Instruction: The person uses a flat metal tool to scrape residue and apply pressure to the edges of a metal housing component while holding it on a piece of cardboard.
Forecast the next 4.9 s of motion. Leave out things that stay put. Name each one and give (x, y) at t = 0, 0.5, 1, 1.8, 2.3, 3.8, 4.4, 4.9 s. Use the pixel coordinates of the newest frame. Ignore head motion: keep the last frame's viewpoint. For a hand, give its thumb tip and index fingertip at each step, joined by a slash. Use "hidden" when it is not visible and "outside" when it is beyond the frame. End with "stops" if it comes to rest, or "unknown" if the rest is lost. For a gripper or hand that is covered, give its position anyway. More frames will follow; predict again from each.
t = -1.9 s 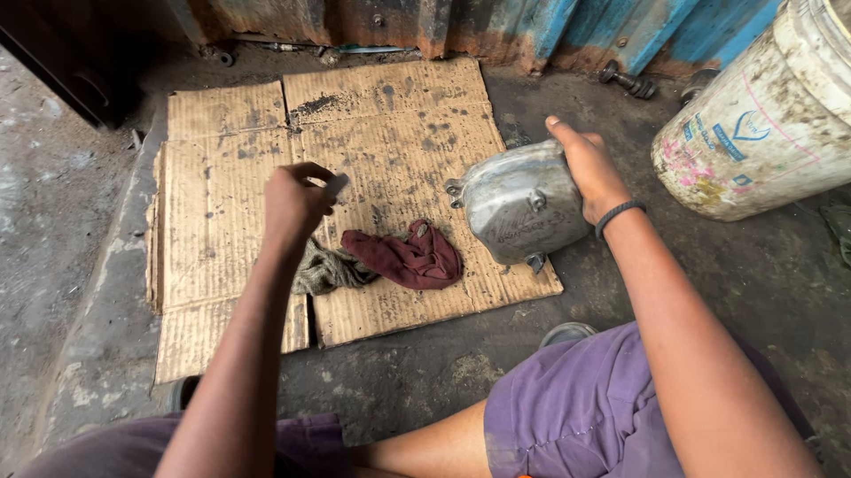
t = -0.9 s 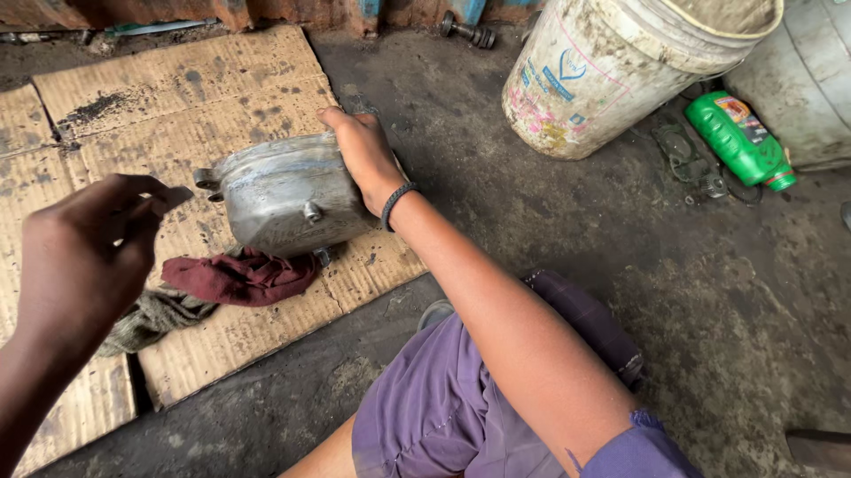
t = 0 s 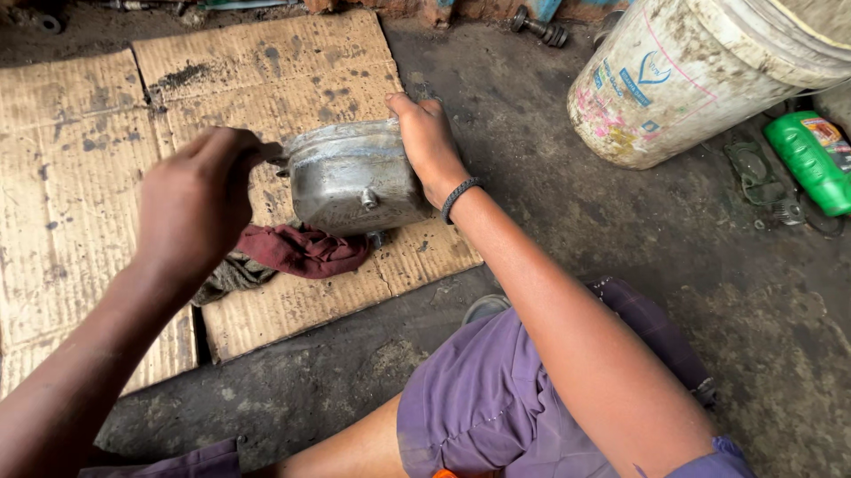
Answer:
silver metal housing: (356, 177) (350, 180) (359, 183) (365, 188) (357, 189) (342, 195) stops
flat metal scraper tool: (270, 151) (270, 167) (278, 206) (272, 183) (268, 199) (250, 188) (254, 196) (256, 200)
left hand: (254, 148)/(267, 153) (260, 181)/(268, 172) (250, 220)/(271, 206) (258, 215)/(266, 199) (264, 217)/(273, 207) (251, 190)/(247, 208) (238, 203)/(242, 214) (231, 209)/(235, 222)
right hand: (393, 99)/(413, 130) (390, 104)/(415, 129) (397, 108)/(403, 138) (401, 113)/(400, 122) (392, 111)/(399, 126) (369, 114)/(392, 142) (366, 115)/(393, 146) (365, 117)/(386, 151)

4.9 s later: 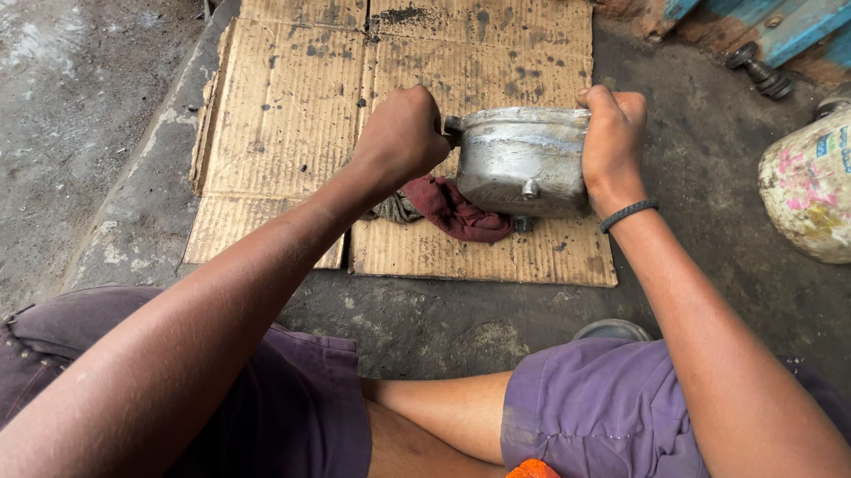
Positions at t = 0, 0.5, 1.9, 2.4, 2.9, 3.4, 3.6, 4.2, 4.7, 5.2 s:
silver metal housing: (523, 162) (520, 163) (542, 154) (540, 152) (530, 147) (536, 152) (532, 151) (523, 153) stops
flat metal scraper tool: (449, 134) (449, 130) (458, 139) (458, 125) (452, 115) (447, 50) (452, 99) (453, 107) (455, 98) (452, 82)
left hand: (424, 134)/(423, 148) (429, 135)/(427, 149) (462, 139)/(459, 148) (453, 131)/(443, 146) (460, 119)/(445, 136) (446, 60)/(441, 86) (431, 103)/(434, 114) (427, 117)/(428, 115) (435, 105)/(443, 103) (433, 86)/(440, 91)
right hand: (591, 91)/(594, 132) (587, 95)/(584, 130) (610, 83)/(609, 96) (609, 84)/(600, 102) (604, 81)/(609, 107) (605, 81)/(601, 118) (604, 77)/(607, 116) (595, 80)/(593, 118) (593, 72)/(589, 116) (588, 72)/(582, 112)

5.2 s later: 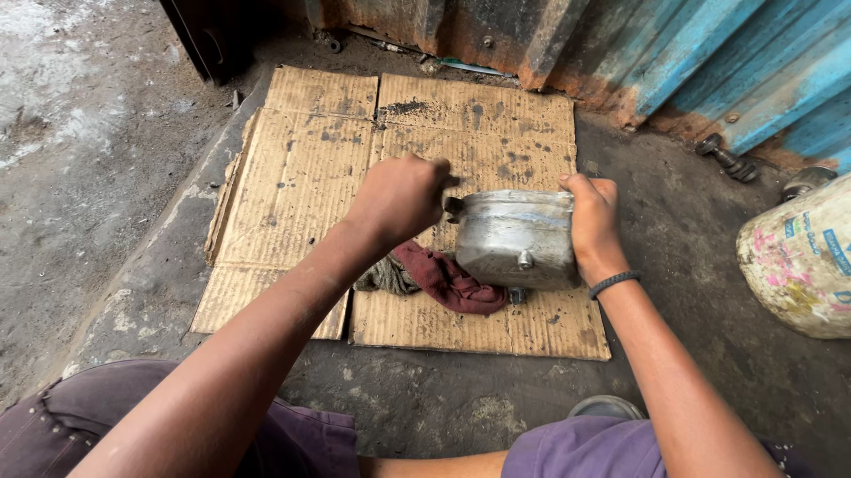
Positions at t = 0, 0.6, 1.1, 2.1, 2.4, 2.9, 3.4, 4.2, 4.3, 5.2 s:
flat metal scraper tool: (449, 179) (446, 177) (448, 206) (453, 197) (446, 189) (432, 175) (460, 146) (450, 182) (441, 143) (436, 150)
left hand: (432, 183)/(439, 187) (446, 177)/(424, 190) (426, 200)/(424, 214) (429, 187)/(440, 196) (370, 196)/(366, 204) (427, 170)/(418, 173) (450, 152)/(459, 150) (437, 169)/(437, 165) (437, 150)/(443, 147) (448, 156)/(444, 163)
right hand: (569, 176)/(565, 208) (596, 165)/(572, 196) (586, 169)/(574, 198) (579, 172)/(568, 200) (587, 171)/(576, 197) (579, 169)/(571, 196) (569, 166)/(567, 181) (552, 164)/(555, 189) (548, 172)/(553, 198) (555, 170)/(559, 197)

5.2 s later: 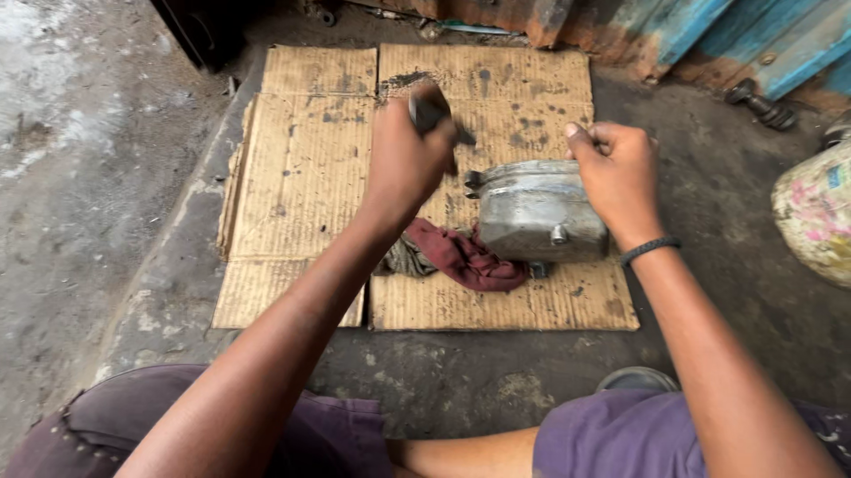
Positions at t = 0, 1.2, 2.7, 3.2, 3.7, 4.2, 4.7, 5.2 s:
flat metal scraper tool: (440, 121) (440, 143) (448, 167) (447, 168) (438, 161) (440, 143) (441, 153) (403, 160)
left hand: (453, 125)/(450, 133) (446, 154)/(442, 161) (456, 177)/(455, 197) (464, 171)/(466, 181) (452, 162)/(459, 174) (452, 150)/(452, 155) (456, 164)/(454, 174) (411, 166)/(407, 167)

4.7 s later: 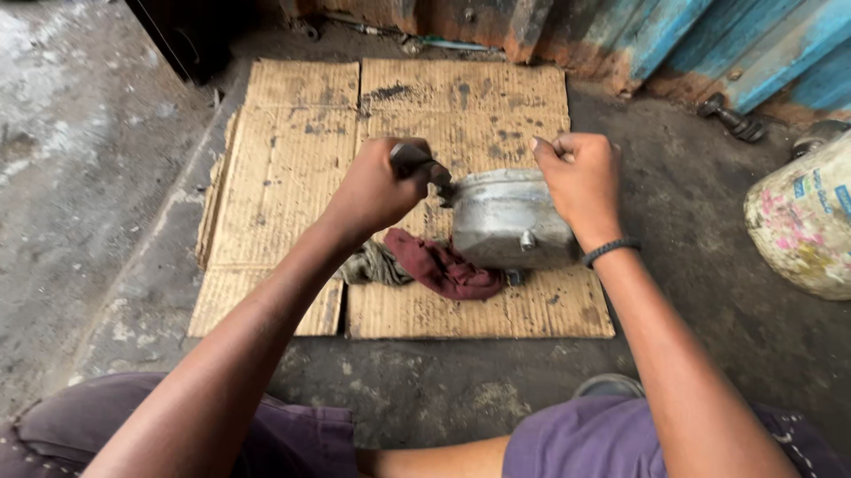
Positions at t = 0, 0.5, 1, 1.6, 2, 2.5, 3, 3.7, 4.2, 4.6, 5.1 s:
flat metal scraper tool: (416, 162) (382, 169) (393, 155) (395, 156) (421, 174) (388, 154) (425, 179) (433, 183) (403, 177) (415, 158) (408, 175)
left hand: (430, 173)/(429, 182) (389, 175)/(386, 177) (406, 151)/(402, 154) (399, 161)/(391, 174) (430, 173)/(420, 184) (401, 163)/(398, 169) (433, 179)/(432, 190) (448, 173)/(442, 187) (411, 188)/(416, 198) (427, 166)/(430, 179) (412, 189)/(419, 205)

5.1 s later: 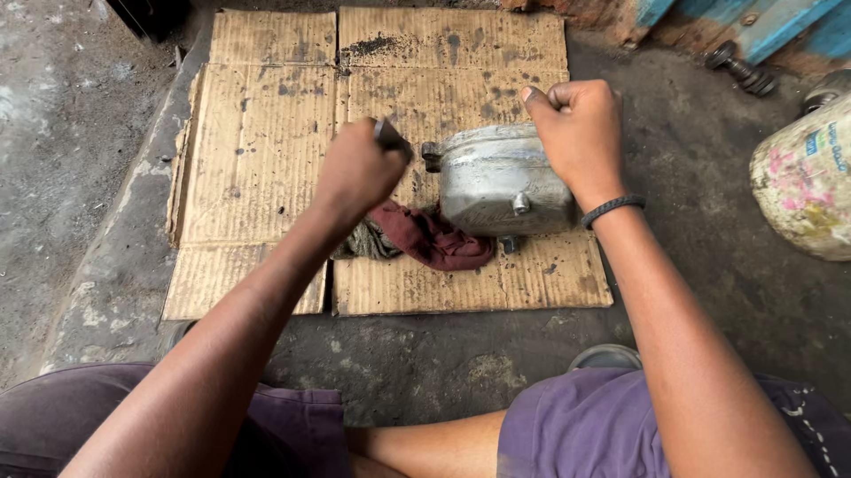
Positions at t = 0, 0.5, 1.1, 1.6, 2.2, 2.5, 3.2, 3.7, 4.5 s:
silver metal housing: (505, 181) (501, 179) (503, 178) (510, 178) (510, 180) (510, 178) (514, 178) (519, 186) (533, 192)
flat metal scraper tool: (392, 138) (393, 114) (397, 118) (405, 120) (407, 113) (421, 140) (391, 132) (418, 147) (412, 115)
left hand: (397, 153)/(406, 171) (397, 120)/(400, 133) (411, 137)/(411, 151) (421, 129)/(416, 135) (427, 126)/(440, 117) (421, 146)/(444, 137) (409, 140)/(431, 132) (426, 154)/(430, 153) (439, 134)/(437, 141)
right hand: (530, 93)/(555, 135) (515, 86)/(545, 129) (519, 84)/(542, 125) (524, 91)/(543, 120) (526, 92)/(540, 123) (526, 94)/(539, 120) (528, 93)/(551, 132) (519, 97)/(543, 130) (487, 172)/(489, 144)

